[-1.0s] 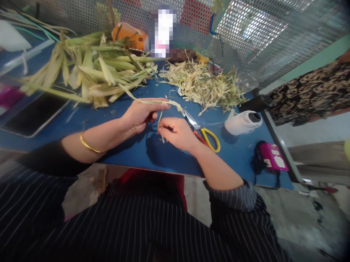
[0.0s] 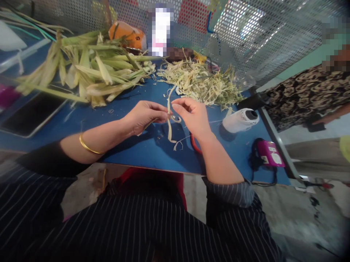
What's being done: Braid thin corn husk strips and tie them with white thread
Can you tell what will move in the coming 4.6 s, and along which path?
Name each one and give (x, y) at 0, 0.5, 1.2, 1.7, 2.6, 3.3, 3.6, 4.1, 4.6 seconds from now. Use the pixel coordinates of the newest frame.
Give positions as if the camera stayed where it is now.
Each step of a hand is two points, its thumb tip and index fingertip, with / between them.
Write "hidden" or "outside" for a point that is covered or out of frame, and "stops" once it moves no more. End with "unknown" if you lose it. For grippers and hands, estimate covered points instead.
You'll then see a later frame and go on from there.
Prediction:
bunch of thin corn husk strips: (170, 114) (169, 118) (164, 107) (164, 107) (163, 103) (164, 105) (165, 109) (166, 111) (168, 120)
left hand: (172, 116)/(170, 114) (174, 121)/(172, 122) (169, 104)/(165, 107) (168, 108)/(166, 106) (168, 103)/(166, 100) (168, 101)/(166, 104) (171, 106)/(165, 110) (170, 109)/(166, 111) (173, 123)/(172, 124)
right hand: (172, 105)/(173, 109) (170, 108)/(171, 113) (176, 108)/(172, 106) (163, 120)/(157, 121) (174, 108)/(172, 103) (175, 106)/(173, 111) (171, 111)/(172, 116) (175, 108)/(174, 114) (167, 113)/(169, 115)

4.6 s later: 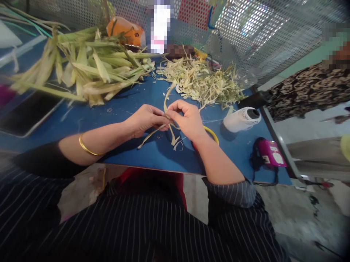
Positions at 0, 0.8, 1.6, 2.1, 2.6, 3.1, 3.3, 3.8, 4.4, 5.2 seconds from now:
bunch of thin corn husk strips: (167, 119) (165, 108) (165, 109) (165, 107) (165, 106) (166, 109) (164, 106) (162, 106) (162, 104) (164, 102)
left hand: (173, 122)/(172, 123) (169, 105)/(167, 109) (171, 107)/(165, 111) (170, 105)/(166, 108) (168, 106)/(166, 107) (170, 110)/(168, 109) (168, 106)/(165, 105) (167, 107)/(165, 102) (167, 104)/(167, 99) (168, 101)/(167, 100)
right hand: (167, 111)/(169, 114) (171, 109)/(176, 116) (171, 112)/(172, 117) (174, 110)/(175, 116) (175, 109)/(174, 113) (172, 110)/(171, 111) (167, 114)/(162, 114) (163, 123)/(158, 124) (165, 118)/(159, 116) (177, 103)/(174, 108)

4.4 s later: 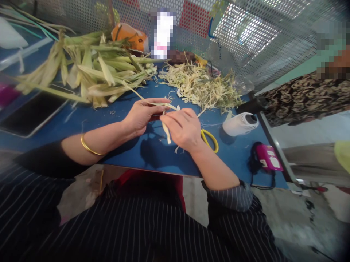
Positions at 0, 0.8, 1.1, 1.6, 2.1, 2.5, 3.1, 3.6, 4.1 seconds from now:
bunch of thin corn husk strips: (165, 108) (168, 106) (168, 108) (169, 112) (168, 114) (167, 110) (165, 111) (170, 119) (169, 121)
left hand: (170, 108)/(170, 103) (171, 105)/(170, 104) (173, 111)/(172, 107) (174, 114)/(171, 111) (173, 113)/(171, 114) (171, 105)/(168, 110) (170, 111)/(167, 110) (175, 120)/(172, 118) (175, 120)/(172, 122)
right hand: (168, 122)/(162, 120) (180, 108)/(177, 112) (174, 111)/(174, 116) (178, 110)/(178, 118) (178, 109)/(177, 114) (185, 105)/(184, 105) (173, 113)/(174, 118) (176, 111)/(177, 118) (174, 111)/(173, 116)

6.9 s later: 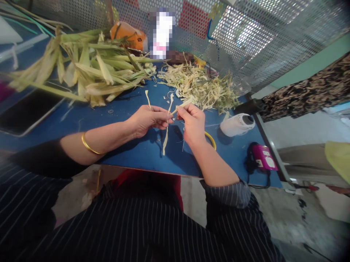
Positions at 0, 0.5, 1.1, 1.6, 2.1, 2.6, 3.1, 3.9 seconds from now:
bunch of thin corn husk strips: (169, 116) (170, 114) (173, 104) (174, 105) (165, 111) (163, 110) (163, 107) (169, 122)
left hand: (175, 117)/(171, 118) (172, 113)/(172, 115) (170, 105)/(177, 100) (170, 106)/(175, 105) (168, 109)/(167, 112) (167, 108)/(166, 109) (166, 106)/(166, 105) (176, 122)/(171, 126)
right hand: (178, 106)/(181, 116) (180, 103)/(179, 112) (175, 110)/(176, 106) (184, 106)/(177, 105) (173, 114)/(171, 113) (161, 123)/(159, 122) (171, 112)/(172, 112) (182, 103)/(183, 108)

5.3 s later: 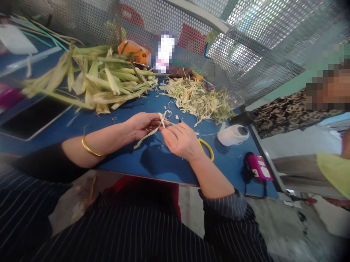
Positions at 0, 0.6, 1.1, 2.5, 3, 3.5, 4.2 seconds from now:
bunch of thin corn husk strips: (162, 122) (161, 115) (170, 123) (171, 127) (170, 126) (168, 124) (168, 123)
left hand: (165, 118)/(165, 120) (162, 115)/(166, 116) (174, 117)/(173, 125) (175, 127)/(174, 132) (172, 129)/(172, 132) (169, 125)/(169, 127) (170, 124)/(169, 126)
right hand: (165, 134)/(162, 134) (160, 134)/(162, 131) (180, 116)/(179, 123) (174, 120)/(172, 125) (171, 120)/(172, 119) (178, 121)/(177, 124) (179, 122)/(177, 125)

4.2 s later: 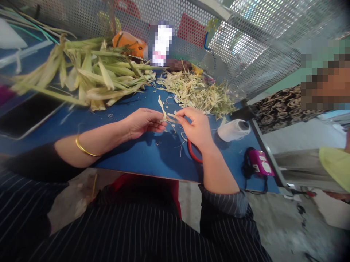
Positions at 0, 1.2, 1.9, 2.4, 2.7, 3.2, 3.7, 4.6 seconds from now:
bunch of thin corn husk strips: (165, 119) (171, 129) (169, 128) (168, 127) (170, 127) (162, 108) (163, 111) (163, 112)
left hand: (167, 119)/(167, 122) (169, 132)/(169, 136) (169, 129)/(170, 135) (176, 126)/(171, 131) (176, 126)/(171, 133) (163, 107)/(168, 112) (160, 108)/(166, 112) (167, 114)/(166, 115)
right hand: (177, 117)/(175, 120) (172, 115)/(174, 119) (175, 114)/(175, 117) (185, 105)/(184, 112) (172, 114)/(176, 121) (184, 108)/(181, 114) (169, 123)/(169, 131) (166, 124)/(166, 129)

